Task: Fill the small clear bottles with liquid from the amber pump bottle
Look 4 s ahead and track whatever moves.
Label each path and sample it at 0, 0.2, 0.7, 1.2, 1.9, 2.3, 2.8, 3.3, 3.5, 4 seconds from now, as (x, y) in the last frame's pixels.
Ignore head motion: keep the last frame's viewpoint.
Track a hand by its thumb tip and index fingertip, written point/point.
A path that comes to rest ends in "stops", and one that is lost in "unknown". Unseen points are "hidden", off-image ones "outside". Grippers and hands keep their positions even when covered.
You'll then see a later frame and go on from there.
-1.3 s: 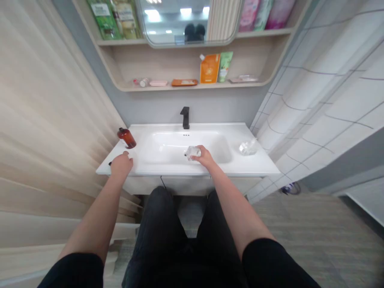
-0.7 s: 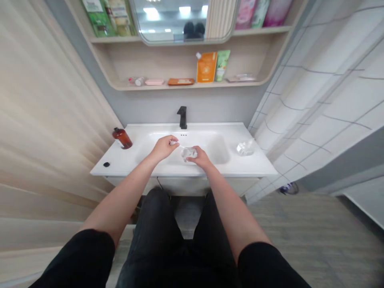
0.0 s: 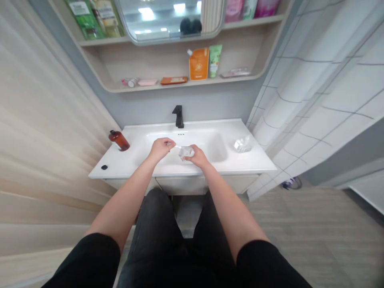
small white bottle cap: (173, 145) (178, 147) (182, 148) stops
left hand: (175, 143)/(174, 144) (180, 147)/(178, 146) (185, 148)/(183, 142) (184, 148)/(182, 141) (182, 148)/(183, 142) (183, 149)/(183, 142) stops

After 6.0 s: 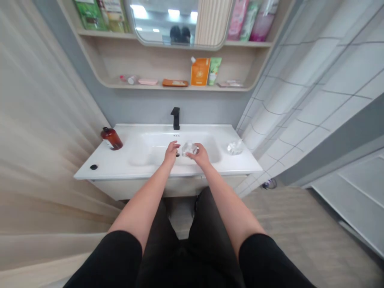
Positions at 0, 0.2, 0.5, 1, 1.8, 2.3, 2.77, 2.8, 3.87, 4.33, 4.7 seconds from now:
amber bottle: (112, 138) (112, 138) (112, 138) (112, 138) (112, 138) (135, 138) (191, 148) (190, 148) (188, 154) stops
small clear bottle: hidden (213, 151) (245, 157) stops
black bottle cap: (94, 166) (94, 166) (94, 166) (94, 166) (94, 166) (94, 166) (94, 166) (94, 166) (135, 152) (154, 146) (180, 136)
left hand: (177, 151)/(178, 142) (179, 149)/(180, 144) (181, 151)/(182, 146) (181, 152)/(182, 147) (127, 126)/(107, 115) (140, 136)/(128, 132) (197, 149)/(191, 139) (196, 149)/(190, 139) unknown

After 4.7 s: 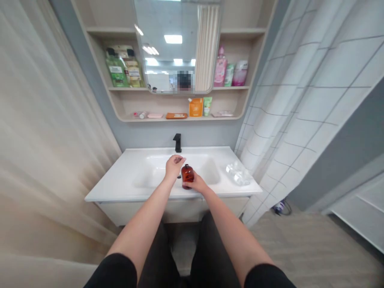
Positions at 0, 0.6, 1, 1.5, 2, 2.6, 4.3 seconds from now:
amber bottle: (188, 176) (189, 176) (189, 177) (188, 177) (188, 178) (190, 173) (222, 153)
black bottle cap: (179, 160) (184, 165) (184, 167) (186, 167) (186, 167) (190, 166) (224, 146)
left hand: (185, 158)/(182, 159) (189, 164)/(187, 165) (187, 165)/(187, 165) (184, 166)/(185, 161) (189, 168)/(185, 163) (171, 177)/(170, 179) (170, 184)/(166, 188)
right hand: (183, 185)/(186, 173) (183, 185)/(186, 172) (183, 185)/(186, 173) (183, 186)/(186, 173) (183, 186)/(185, 173) (185, 182)/(190, 172) (227, 145)/(234, 137)

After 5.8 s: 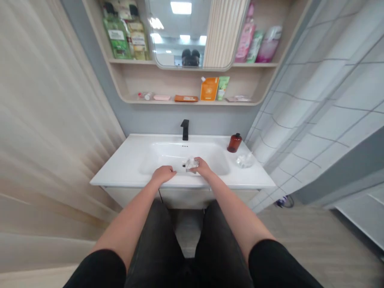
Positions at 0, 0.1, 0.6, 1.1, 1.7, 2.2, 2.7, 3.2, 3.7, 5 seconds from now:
left hand: (176, 171)/(173, 172) (176, 172)/(173, 171) (190, 165)/(191, 160) (190, 165)/(189, 162) (191, 168)/(188, 161) (191, 168)/(187, 161) (191, 169)/(187, 161) (190, 166)/(189, 162) (185, 159)/(184, 158) (130, 155)/(125, 156)

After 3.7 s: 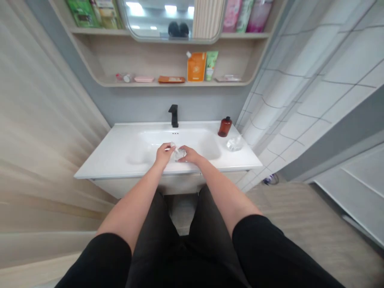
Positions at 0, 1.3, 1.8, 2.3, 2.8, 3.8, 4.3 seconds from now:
small clear bottle: (179, 154) (181, 153) (182, 153) (181, 151) (178, 153) (104, 158) (106, 158)
small white bottle cap: (173, 146) hidden (115, 149) hidden hidden hidden hidden
left hand: (176, 147)/(174, 147) (117, 147)/(111, 148) (117, 150)/(111, 150) (158, 154)/(155, 144) (178, 161)/(175, 150) (112, 161)/(89, 159) (165, 154)/(164, 149)
right hand: (179, 162)/(179, 151) (179, 159)/(181, 148) (179, 159)/(182, 148) (179, 158)/(182, 147) (178, 160)/(180, 149) (186, 146)/(185, 154) (187, 146)/(182, 153)

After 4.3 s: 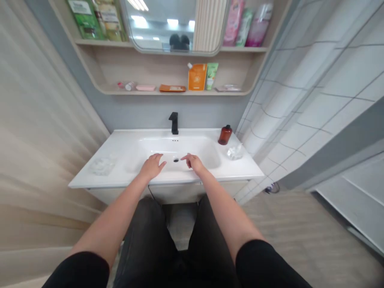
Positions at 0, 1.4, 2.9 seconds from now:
amber bottle: (225, 135) (177, 161) (174, 162)
black bottle cap: (228, 126) (174, 161) (167, 161)
right hand: (187, 154)/(181, 160) (178, 167)/(175, 155) (176, 166)/(174, 156)

